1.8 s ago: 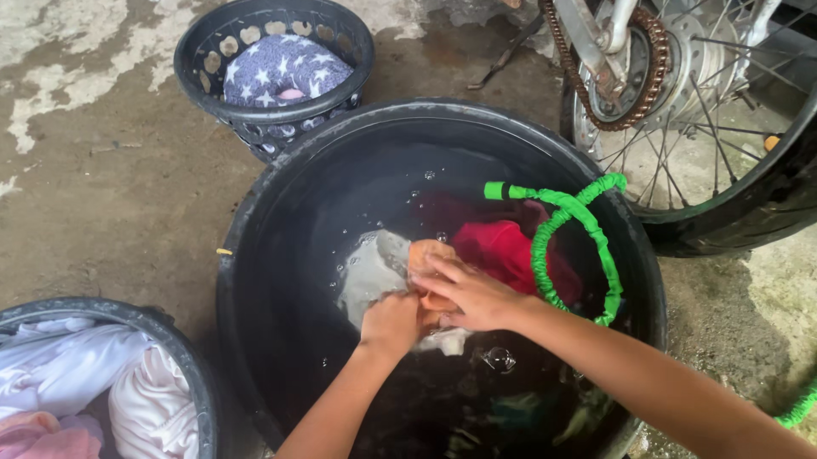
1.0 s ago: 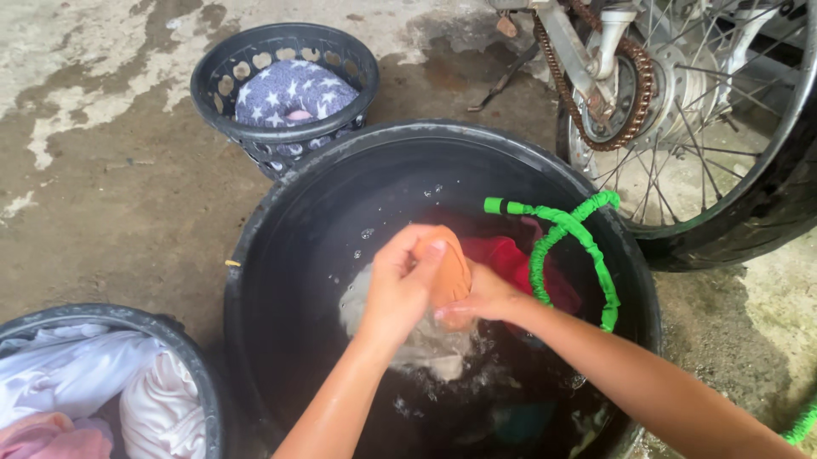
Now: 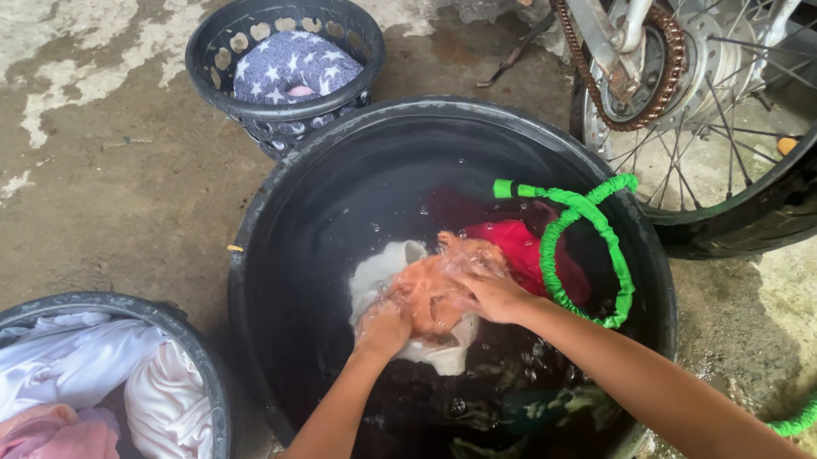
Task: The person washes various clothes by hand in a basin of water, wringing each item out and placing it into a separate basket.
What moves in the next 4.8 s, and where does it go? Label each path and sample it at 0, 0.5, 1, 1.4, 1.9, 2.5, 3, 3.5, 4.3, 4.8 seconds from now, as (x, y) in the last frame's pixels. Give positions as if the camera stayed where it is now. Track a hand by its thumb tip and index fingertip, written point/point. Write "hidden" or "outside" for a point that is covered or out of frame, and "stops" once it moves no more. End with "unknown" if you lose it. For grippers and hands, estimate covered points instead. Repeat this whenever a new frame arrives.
small orange garment: (437, 288) (470, 248) (446, 266) (447, 281) (436, 250) (420, 285) (440, 331) (421, 278) (117, 368) (142, 342)
left hand: (405, 311)/(399, 304) (462, 222)/(474, 229) (395, 268)/(414, 273) (451, 255)/(460, 242) (437, 251)/(445, 260) (376, 260)/(383, 277) (432, 278)/(452, 278) (434, 279)/(431, 282) (200, 402)/(170, 392) (246, 365)/(202, 348)
right hand: (459, 303)/(439, 266) (444, 298)/(443, 252) (459, 286)/(441, 247) (415, 309)/(422, 294) (396, 190)/(401, 210) (421, 240)/(409, 268) (430, 353)/(433, 313) (411, 230)/(406, 232) (131, 349)/(127, 323) (189, 326)/(168, 303)

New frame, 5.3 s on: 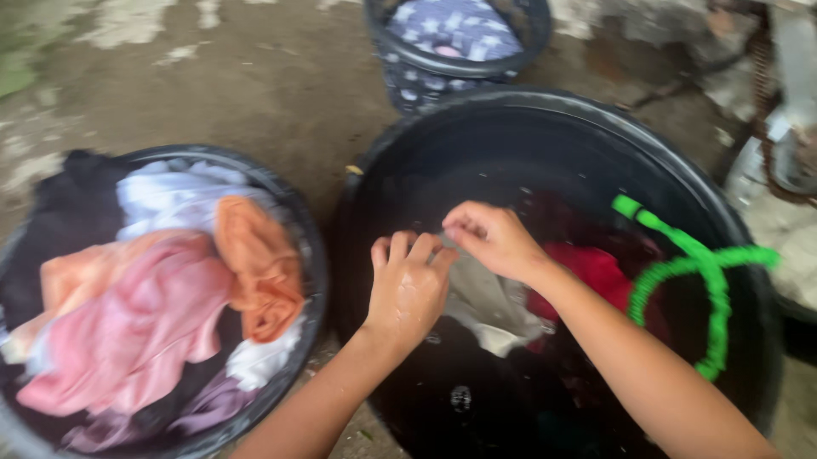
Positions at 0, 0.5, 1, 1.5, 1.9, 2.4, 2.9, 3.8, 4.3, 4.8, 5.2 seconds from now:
cream underwear: (485, 303) (491, 263) (558, 263) (607, 242) (615, 264) (538, 276) (676, 242) (521, 277) (577, 290) (560, 271) (503, 260)
left hand: (437, 272)/(452, 252) (496, 325)/(498, 312) (448, 264)/(486, 242) (464, 216)/(446, 188) (434, 293)/(476, 225) (440, 323)/(465, 263) (452, 225)/(497, 184) (456, 317)/(463, 295) (539, 268)/(560, 258) (451, 210)/(468, 199) (446, 278)/(450, 262)
right hand: (453, 230)/(450, 220) (519, 357)/(503, 297) (567, 287)/(582, 255) (628, 230)/(623, 218) (688, 272)/(646, 211) (583, 301)/(557, 271) (716, 201)/(720, 182) (510, 315)/(486, 267) (493, 325)/(502, 256) (559, 257)/(570, 251) (512, 312)/(489, 254)

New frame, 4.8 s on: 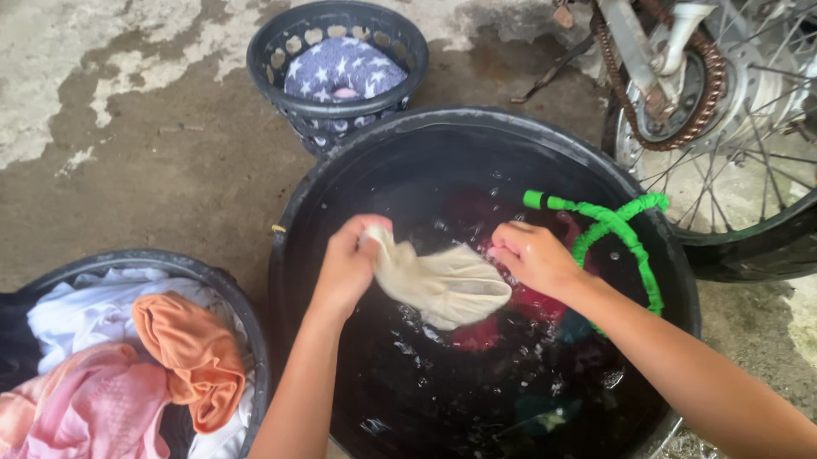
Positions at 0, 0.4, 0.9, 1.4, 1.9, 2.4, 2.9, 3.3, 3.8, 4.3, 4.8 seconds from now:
cream underwear: (440, 280) (429, 277) (453, 275) (465, 254) (456, 281) (455, 220) (439, 254) (474, 330) (473, 173) (512, 336) (474, 231)
left hand: (375, 241)/(389, 226) (399, 302)/(400, 285) (454, 246)/(466, 232) (395, 255)/(415, 270) (464, 244)/(478, 247) (453, 218)/(446, 223) (407, 247)/(396, 243) (481, 267)/(491, 269) (473, 123)/(454, 147) (551, 378)/(559, 376) (487, 294)/(501, 278)
right hand: (487, 257)/(496, 249) (465, 318)/(432, 269) (431, 315)/(445, 244) (479, 273)/(458, 238) (431, 319)/(416, 283) (487, 190)/(471, 195) (470, 235)/(460, 217) (475, 340)/(472, 321) (521, 100)/(494, 129) (462, 329)/(475, 328) (482, 203)/(471, 211)

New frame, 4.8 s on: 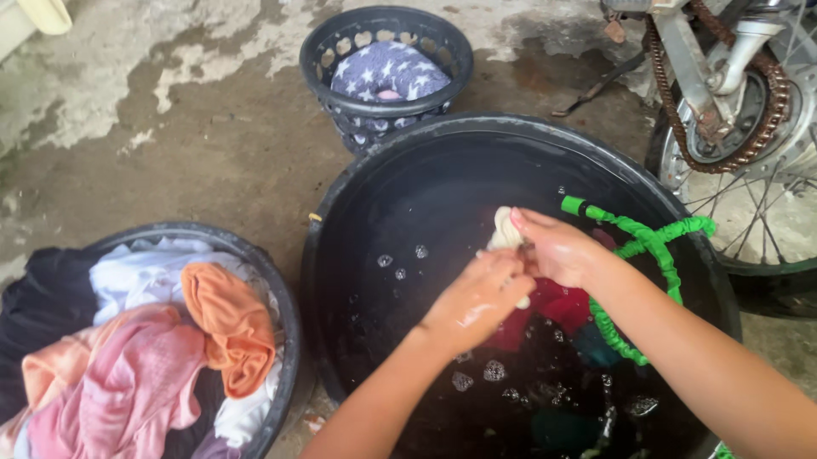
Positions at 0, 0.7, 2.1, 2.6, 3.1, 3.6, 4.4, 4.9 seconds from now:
cream underwear: (507, 242) (230, 196) (207, 318) stops
red underwear: (546, 306) (546, 306) (546, 306) (541, 266) (546, 287) (577, 298) (550, 286) (579, 262)
left hand: (517, 306)/(532, 292) (294, 284)/(297, 255) (465, 297)/(459, 279) (521, 304)/(533, 282) (504, 344)/(502, 326) (519, 263)/(506, 254) (470, 331)/(486, 264) (453, 251)/(468, 215)
right hand: (517, 215)/(505, 223) (275, 190)/(263, 144) (496, 261)/(499, 251) (558, 299)/(571, 264) (559, 326)/(558, 325) (587, 309)/(589, 276) (581, 287)/(582, 275) (668, 252)/(663, 240)

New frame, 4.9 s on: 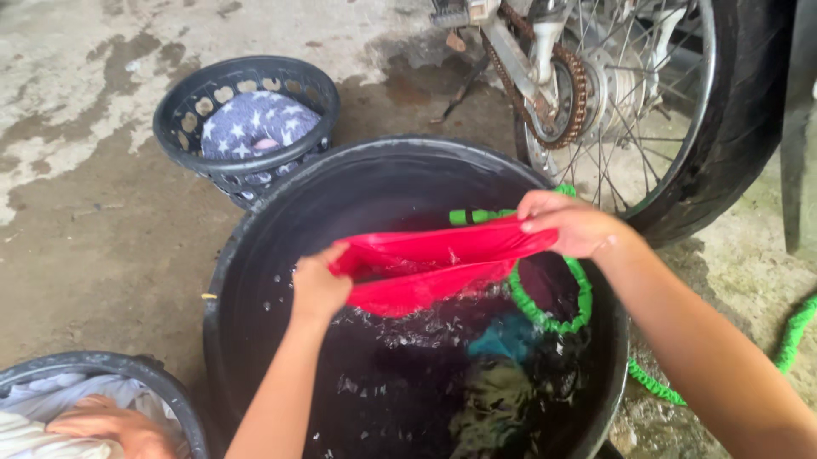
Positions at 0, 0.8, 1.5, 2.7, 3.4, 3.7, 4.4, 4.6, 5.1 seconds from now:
red underwear: (434, 265) (416, 273) (454, 244) (430, 282) (439, 305) (434, 316) (438, 310) (429, 284) (422, 288)
left hand: (344, 277)/(349, 237) (375, 327)/(357, 275) (482, 241)/(451, 188) (431, 254)/(431, 248) (410, 323)/(419, 300) (401, 332)/(416, 304) (448, 259)/(456, 246) (371, 240)/(378, 230) (394, 246)/(406, 240)
right hand: (527, 228)/(520, 218) (501, 311)/(475, 250) (466, 198)/(461, 182) (447, 326)/(432, 269) (455, 320)/(446, 254) (453, 329)/(448, 276) (439, 317)/(435, 280) (453, 292)/(450, 270) (440, 322)/(450, 290)

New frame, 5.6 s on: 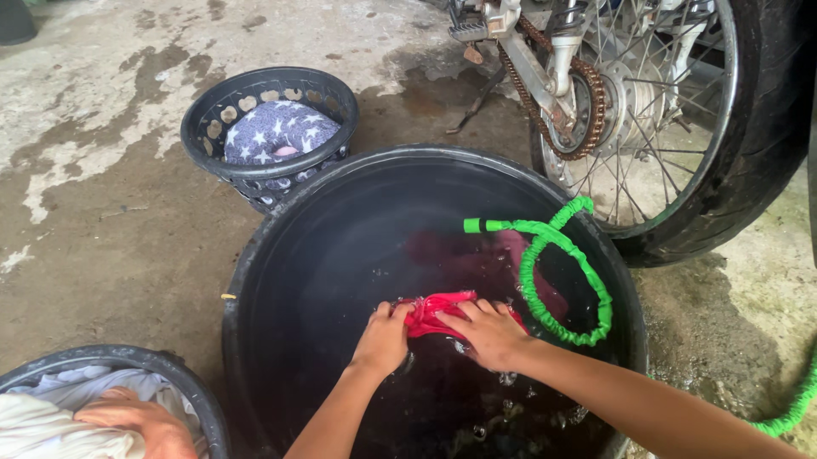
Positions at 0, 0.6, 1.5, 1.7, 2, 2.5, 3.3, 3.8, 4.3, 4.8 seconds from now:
red underwear: (438, 314) (451, 298) (456, 259) (444, 223) (448, 259) (415, 267) (454, 218) (419, 346) (423, 269) (369, 254)
left hand: (404, 325)/(410, 307) (411, 247)/(422, 238) (418, 219)/(460, 230) (425, 205)/(415, 202) (454, 249)/(443, 244) (374, 239)/(385, 253) (392, 181)/(407, 173) (532, 430)/(491, 414) (424, 294)/(416, 266) (353, 292)/(345, 258)
right hand: (469, 352)/(440, 311) (459, 301)/(453, 294) (447, 264)/(436, 258) (488, 194)/(490, 200) (461, 237)/(444, 240) (449, 252)/(430, 234) (493, 177)/(484, 196) (413, 365)/(431, 361) (439, 231)/(432, 247) (400, 222)/(392, 219)

